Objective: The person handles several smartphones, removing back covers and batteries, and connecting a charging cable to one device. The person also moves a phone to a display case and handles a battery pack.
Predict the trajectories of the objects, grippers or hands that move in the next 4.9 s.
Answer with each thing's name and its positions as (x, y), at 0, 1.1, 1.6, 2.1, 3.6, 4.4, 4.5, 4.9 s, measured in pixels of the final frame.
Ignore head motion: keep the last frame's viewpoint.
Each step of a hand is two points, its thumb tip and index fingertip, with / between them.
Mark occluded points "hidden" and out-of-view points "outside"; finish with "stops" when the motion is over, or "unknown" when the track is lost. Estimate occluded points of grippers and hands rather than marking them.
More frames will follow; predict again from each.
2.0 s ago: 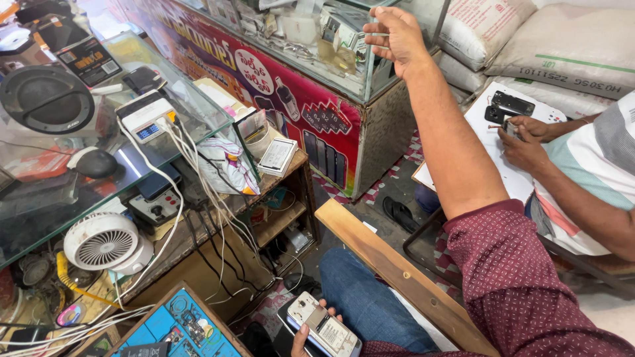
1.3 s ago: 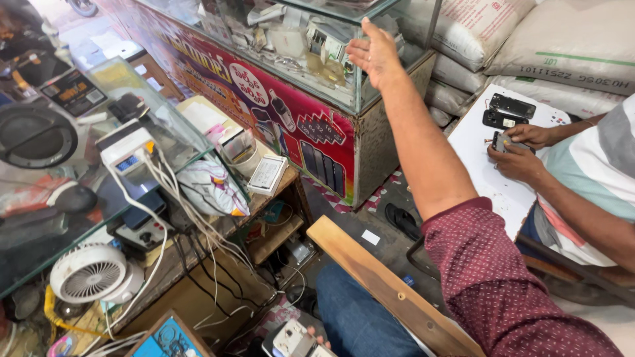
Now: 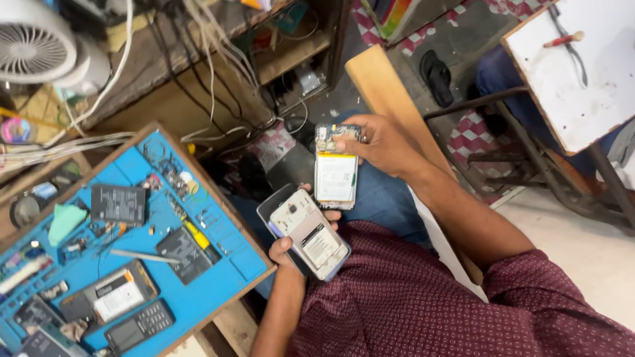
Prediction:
opened phone with yellow-edged battery: (336, 167) (327, 159) (326, 160) (326, 159) (355, 157) (386, 159) (384, 158) (372, 157)
stack of black smartphones: (280, 210) (281, 212) (281, 213) (282, 214) (284, 215) (289, 221) stops
left hand: (288, 240)/(306, 185) (291, 231)/(310, 180) (292, 232)/(311, 181) (292, 232)/(310, 181) (293, 237)/(315, 180) stops
right hand: (338, 146)/(334, 138) (341, 151)/(327, 133) (341, 161)/(325, 130) (339, 159)/(326, 126) (359, 131)/(342, 121) (391, 122)/(337, 127) (386, 120)/(332, 125) (395, 110)/(324, 126)

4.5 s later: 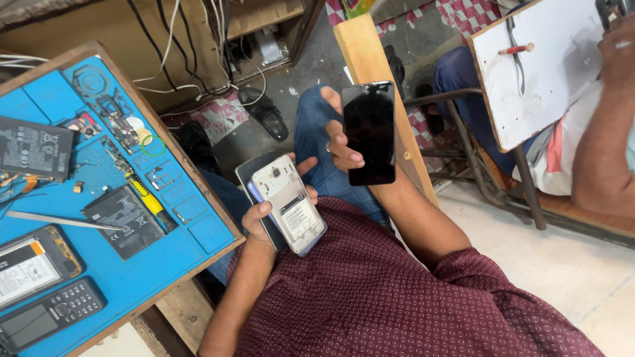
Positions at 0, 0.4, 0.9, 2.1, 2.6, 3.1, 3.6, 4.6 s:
opened phone with yellow-edged battery: (369, 134) (357, 131) (316, 138) (318, 138) (318, 139) stops
left hand: (267, 208)/(294, 152) (267, 206)/(292, 151) (259, 205)/(281, 143) (268, 210)/(293, 148) stops
right hand: (376, 95)/(322, 91) (386, 86)/(311, 90) (322, 136)/(313, 97) (332, 114)/(320, 106) (330, 114)/(323, 110) (334, 117)/(320, 106) (336, 123)/(324, 105) (319, 137)/(315, 116)

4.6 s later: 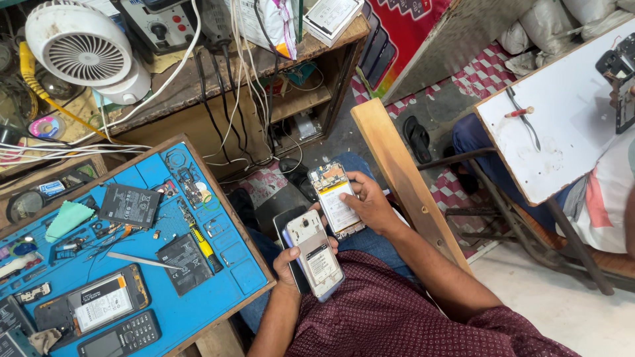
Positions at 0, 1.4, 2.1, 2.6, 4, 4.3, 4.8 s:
white phone with back cover off: (316, 254) (317, 239) stops
opened phone with yellow-edged battery: (336, 199) (359, 167) (359, 163) (355, 167) stops
lavender-blue smartphone: (310, 261) (313, 247) stops
left hand: (296, 252)/(317, 207) (294, 232)/(312, 204) (293, 236)/(311, 204) (295, 236)/(311, 203) stops
right hand: (340, 195)/(337, 179) (385, 183)/(356, 139) (399, 163)/(359, 137) (408, 164)/(353, 140) (404, 164)/(349, 144) stops

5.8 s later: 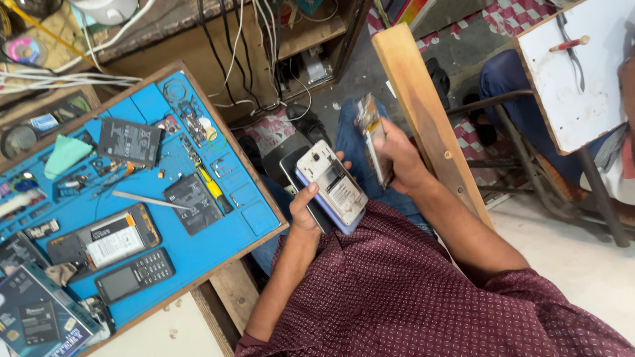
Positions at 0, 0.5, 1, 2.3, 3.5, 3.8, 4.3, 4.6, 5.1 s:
white phone with back cover off: (332, 183) (331, 178) (330, 164) (419, 105) (426, 119) stops
opened phone with yellow-edged battery: (374, 141) (355, 159) (345, 172) (432, 122) (410, 169) (347, 180) (332, 201) (336, 196) (336, 202)
lavender-blue smartphone: (326, 196) (325, 197) (326, 193) (333, 194) (332, 187) (318, 180) (317, 159) (330, 158) (373, 130)
stack of black smartphones: (304, 185) (301, 184) (302, 184) (307, 189) (306, 190) (311, 193) (309, 205) (305, 190) (313, 173)
right hand: (377, 142)/(357, 123) (348, 185)/(350, 148) (337, 198)/(340, 154) (415, 142)/(449, 107) (421, 151)/(387, 141) (359, 175)/(346, 156) (351, 185)/(339, 172) (355, 185)/(354, 158) (393, 134)/(394, 122)

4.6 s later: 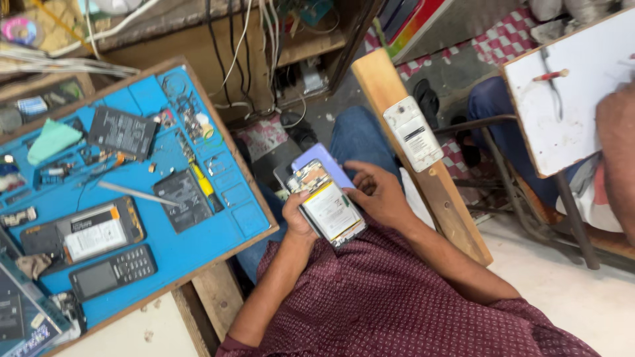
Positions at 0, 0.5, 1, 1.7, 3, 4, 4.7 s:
opened phone with yellow-edged battery: (326, 202) (326, 207) (327, 210) (324, 193) (327, 189) (344, 175) (369, 164)
lavender-blue smartphone: (322, 165) (365, 140) outside (458, 51) (348, 166) (358, 175) (391, 164)
stack of black smartphones: (297, 194) (306, 178) (311, 191) (302, 188) (303, 191) (317, 189) (327, 182)
left hand: (304, 193)/(326, 169) (304, 195)/(325, 164) (307, 195)/(327, 161) (301, 186)/(314, 152) (305, 185)/(317, 153) (310, 184)/(316, 155) (319, 175)/(317, 152)
right hand: (346, 191)/(346, 165) (384, 145)/(385, 134) outside (464, 86)/(439, 63) (355, 193)/(349, 163) (359, 192)/(342, 175) (391, 180)/(365, 166)

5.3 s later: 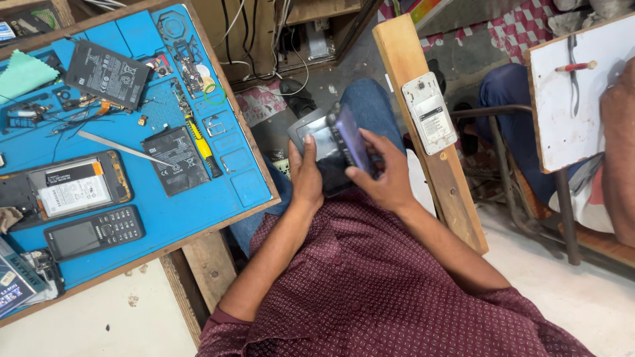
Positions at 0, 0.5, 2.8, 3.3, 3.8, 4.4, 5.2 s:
opened phone with yellow-edged battery: (342, 142) (326, 149) hidden hidden hidden hidden hidden
lavender-blue smartphone: (354, 141) (353, 139) (322, 156) (323, 149) (319, 123) (334, 89) (355, 118)
stack of black smartphones: (320, 151) (315, 170) hidden hidden hidden hidden hidden
left hand: (305, 137)/(308, 126) (291, 139)/(317, 126) (293, 143)/(324, 128) (290, 131)/(332, 118) (283, 103)/(327, 84) (325, 95)/(311, 70) (365, 155)/(340, 85)

